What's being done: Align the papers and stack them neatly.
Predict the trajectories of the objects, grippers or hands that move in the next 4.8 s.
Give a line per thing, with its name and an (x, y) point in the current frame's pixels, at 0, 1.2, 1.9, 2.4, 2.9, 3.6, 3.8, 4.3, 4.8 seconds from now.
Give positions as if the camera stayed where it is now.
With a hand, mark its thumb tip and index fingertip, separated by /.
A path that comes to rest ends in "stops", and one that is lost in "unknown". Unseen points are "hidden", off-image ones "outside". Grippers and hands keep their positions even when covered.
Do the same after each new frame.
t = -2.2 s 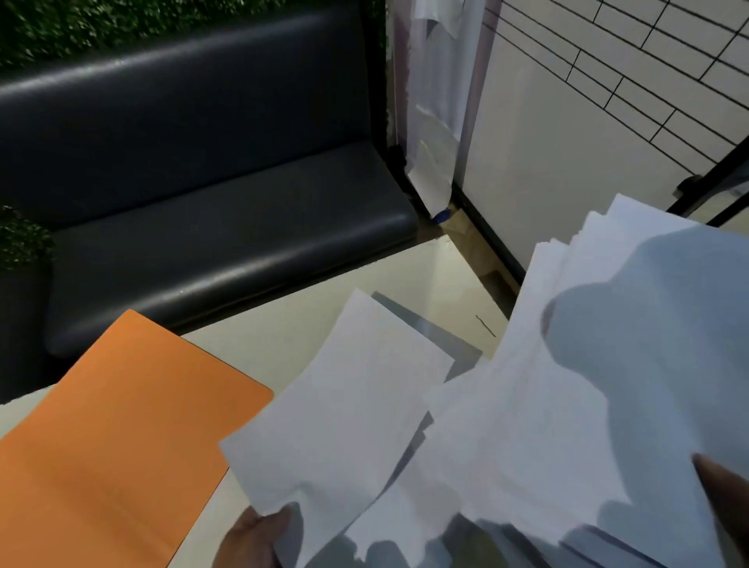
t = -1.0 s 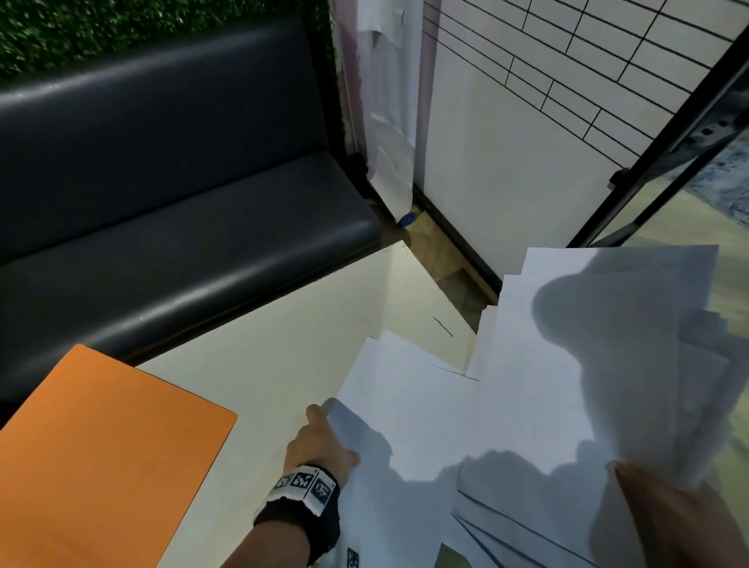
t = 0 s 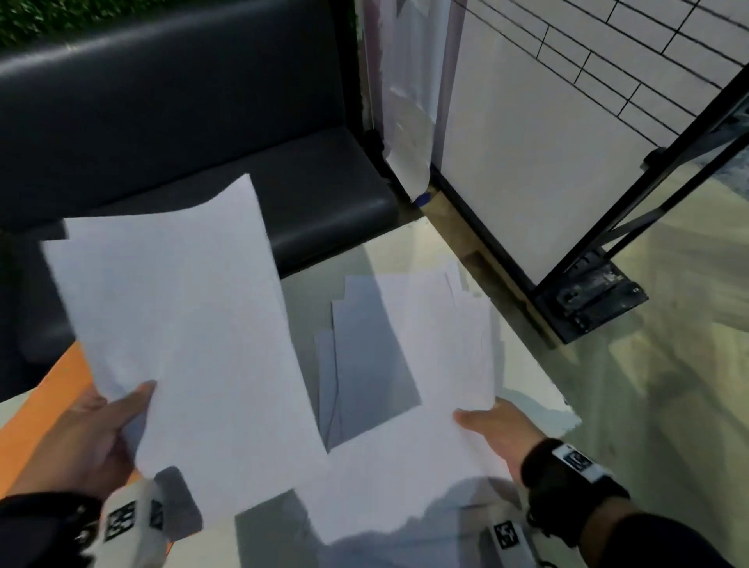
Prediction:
stack of white papers: (410, 410) (407, 407) (401, 403) (403, 398) (397, 395) (401, 384) (388, 389) (376, 396) (347, 429)
left hand: (157, 388)/(164, 369) (322, 386)/(309, 366) (343, 349)/(324, 371) (354, 360)/(338, 372) (344, 385)/(339, 388) (285, 352)/(328, 380) (242, 401)/(294, 415) (286, 452)/(293, 433) (235, 491)/(239, 470)
right hand: (455, 415)/(453, 405) (465, 391)/(463, 396) (476, 367)/(469, 385) (479, 366)/(459, 379) (481, 367)/(452, 378) (446, 407)/(440, 401) (437, 411)/(420, 409) (415, 426)/(400, 430) (495, 362)/(470, 375)

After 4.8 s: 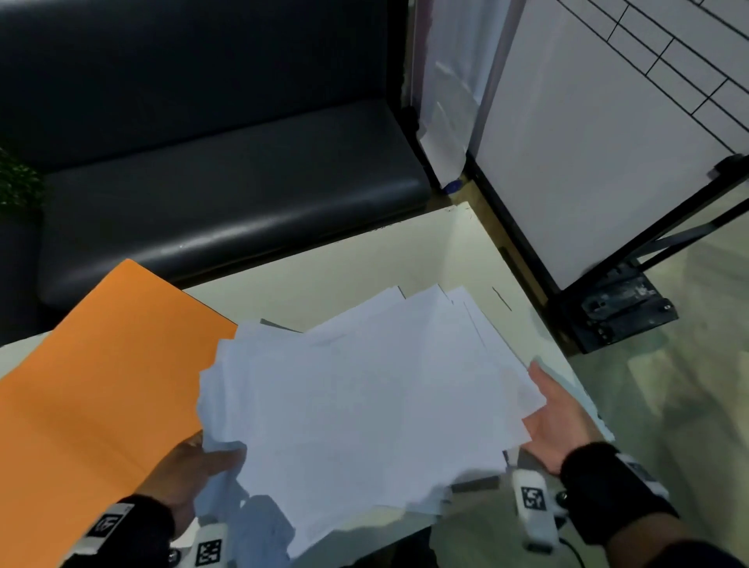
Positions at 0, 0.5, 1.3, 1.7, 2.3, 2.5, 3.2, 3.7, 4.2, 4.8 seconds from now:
stack of white papers: (365, 412) (367, 417) (346, 422) (341, 421) (341, 429) (340, 430) (350, 417) (341, 427) (335, 447) (346, 332)
left hand: (245, 460)/(250, 439) (270, 440)/(275, 428) (237, 424)/(231, 426) (243, 419)/(241, 418) (215, 435)/(221, 450) (213, 449)/(206, 467) (280, 477)/(280, 461) (246, 473)/(239, 444) (227, 476)/(222, 434) (223, 385)/(229, 365)
right hand: (532, 364)/(499, 374) (492, 363)/(486, 365) (460, 386)/(468, 400) (444, 392)/(447, 372) (460, 402)/(457, 382) (453, 415)/(457, 375) (367, 473)/(367, 438) (464, 371)/(471, 361) (446, 424)/(435, 411) (479, 352)/(467, 333)

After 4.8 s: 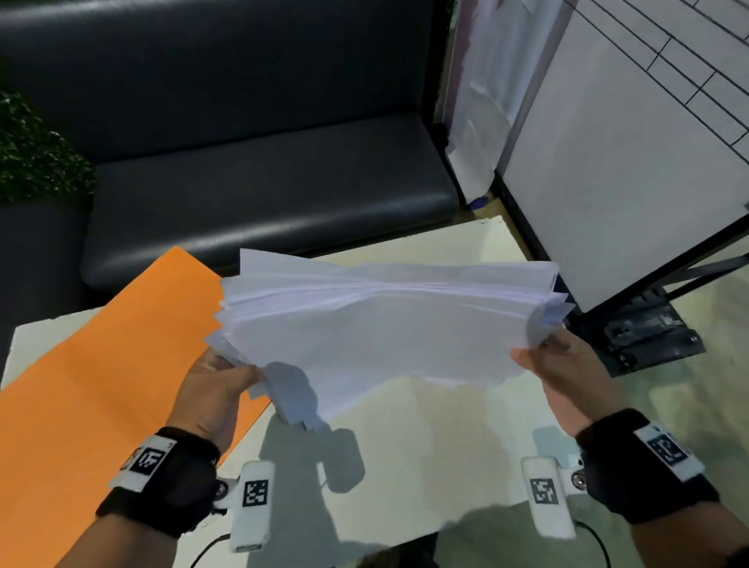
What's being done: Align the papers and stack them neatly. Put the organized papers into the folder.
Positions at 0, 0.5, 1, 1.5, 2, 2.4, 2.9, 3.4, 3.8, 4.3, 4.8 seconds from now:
stack of white papers: (384, 328) (404, 310) (401, 335) (396, 338) (417, 321) (429, 265) (398, 306) (396, 299) (390, 351) (392, 412) (393, 385)
left hand: (265, 368)/(272, 349) (273, 344)/(274, 311) (289, 337)/(291, 326) (261, 318)/(194, 261) (391, 312)/(414, 310) (348, 282)/(348, 291) (329, 313)/(321, 304) (323, 284)/(316, 276) (321, 294)/(319, 277) (306, 339)/(309, 353) (311, 317)/(319, 329)
right hand: (511, 358)/(502, 338) (517, 345)/(529, 345) (504, 348)/(514, 347) (493, 354)/(492, 347) (515, 333)/(521, 314) (488, 305)/(492, 274) (489, 309)/(493, 281) (475, 323)/(473, 327) (474, 311)/(466, 323) (478, 346)/(478, 358) (472, 320)/(471, 331)

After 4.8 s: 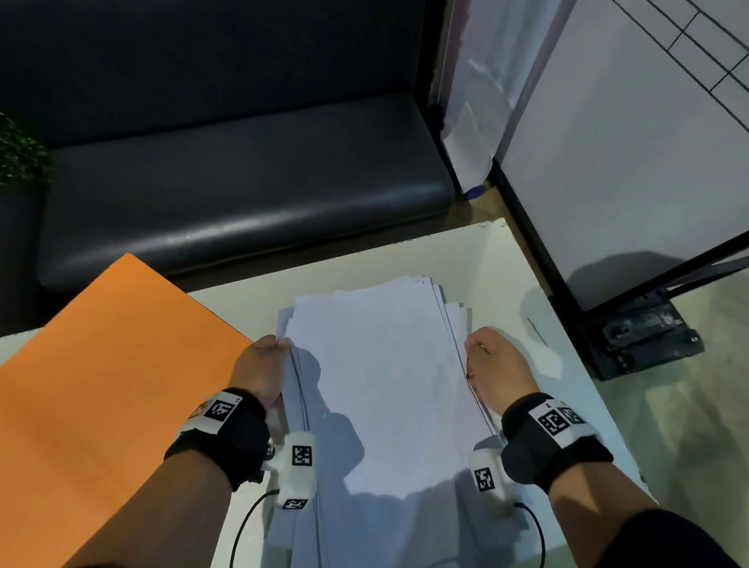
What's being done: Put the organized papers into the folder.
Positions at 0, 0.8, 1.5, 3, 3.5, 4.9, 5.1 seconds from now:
stack of white papers: (380, 422) (383, 413) (379, 419) (392, 416) (389, 422) (426, 292) (418, 264)
left hand: (286, 340)/(296, 354) (327, 381)/(324, 385) (330, 375)/(322, 382) (329, 432)/(327, 439) (316, 416)/(313, 408) (340, 348)/(335, 321) (336, 325)/(325, 317)
right hand: (471, 345)/(470, 359) (441, 339)/(455, 366) (444, 361)/(448, 373) (484, 416)/(493, 435) (487, 387)/(485, 391) (497, 329)/(503, 341) (514, 301)/(530, 293)

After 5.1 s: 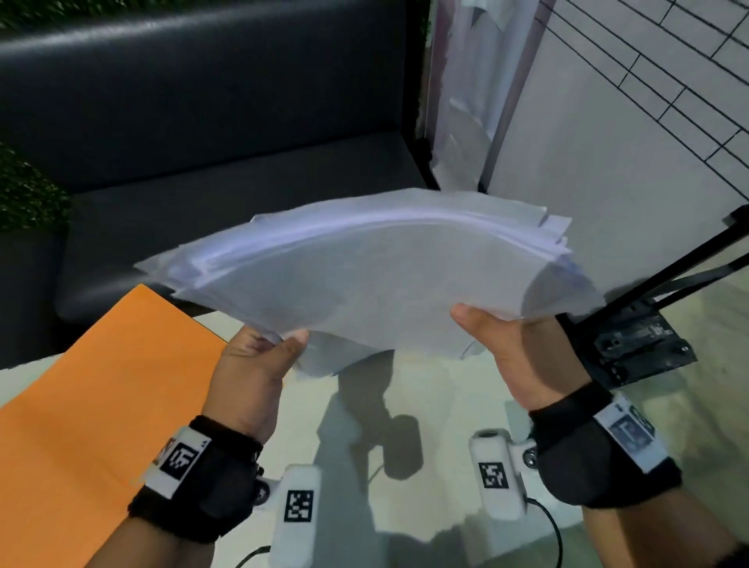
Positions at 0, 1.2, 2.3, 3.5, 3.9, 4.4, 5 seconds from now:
stack of white papers: (380, 281) (377, 289) (387, 316) (393, 285) (394, 298) (397, 297) (393, 279)
left hand: (316, 335)/(308, 329) (289, 342)/(284, 298) (290, 314)/(303, 278) (300, 306)/(298, 257) (311, 331)/(318, 291) (308, 330)/(308, 285) (313, 301)/(316, 280)
right hand: (459, 308)/(469, 301) (450, 314)/(462, 275) (554, 228)/(494, 257) (476, 295)/(486, 269) (469, 302)/(460, 276) (476, 314)/(474, 274) (464, 291)/(451, 268)

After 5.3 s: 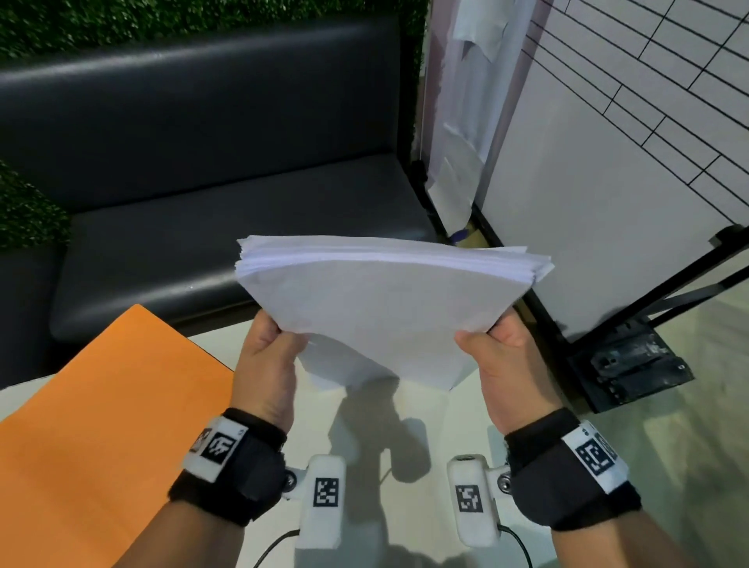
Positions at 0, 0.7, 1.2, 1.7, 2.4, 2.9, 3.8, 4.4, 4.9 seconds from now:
stack of white papers: (389, 307) (388, 310) (376, 313) (377, 331) (402, 444) (364, 367) (367, 365) (380, 354) (380, 339)
left hand: (313, 336)/(316, 303) (304, 336)/(309, 283) (311, 312)/(320, 286) (338, 288)/(366, 287) (278, 394)/(267, 370) (249, 378)/(254, 361) (256, 373)/(268, 356) (280, 361)/(288, 347) (279, 384)/(285, 339)
right hand: (455, 332)/(448, 303) (460, 321)/(461, 299) (469, 284)/(454, 227) (481, 295)/(455, 259) (497, 426)/(498, 421) (483, 378)/(475, 374) (477, 363)/(470, 351) (484, 354)/(486, 338) (479, 361)/(471, 333)

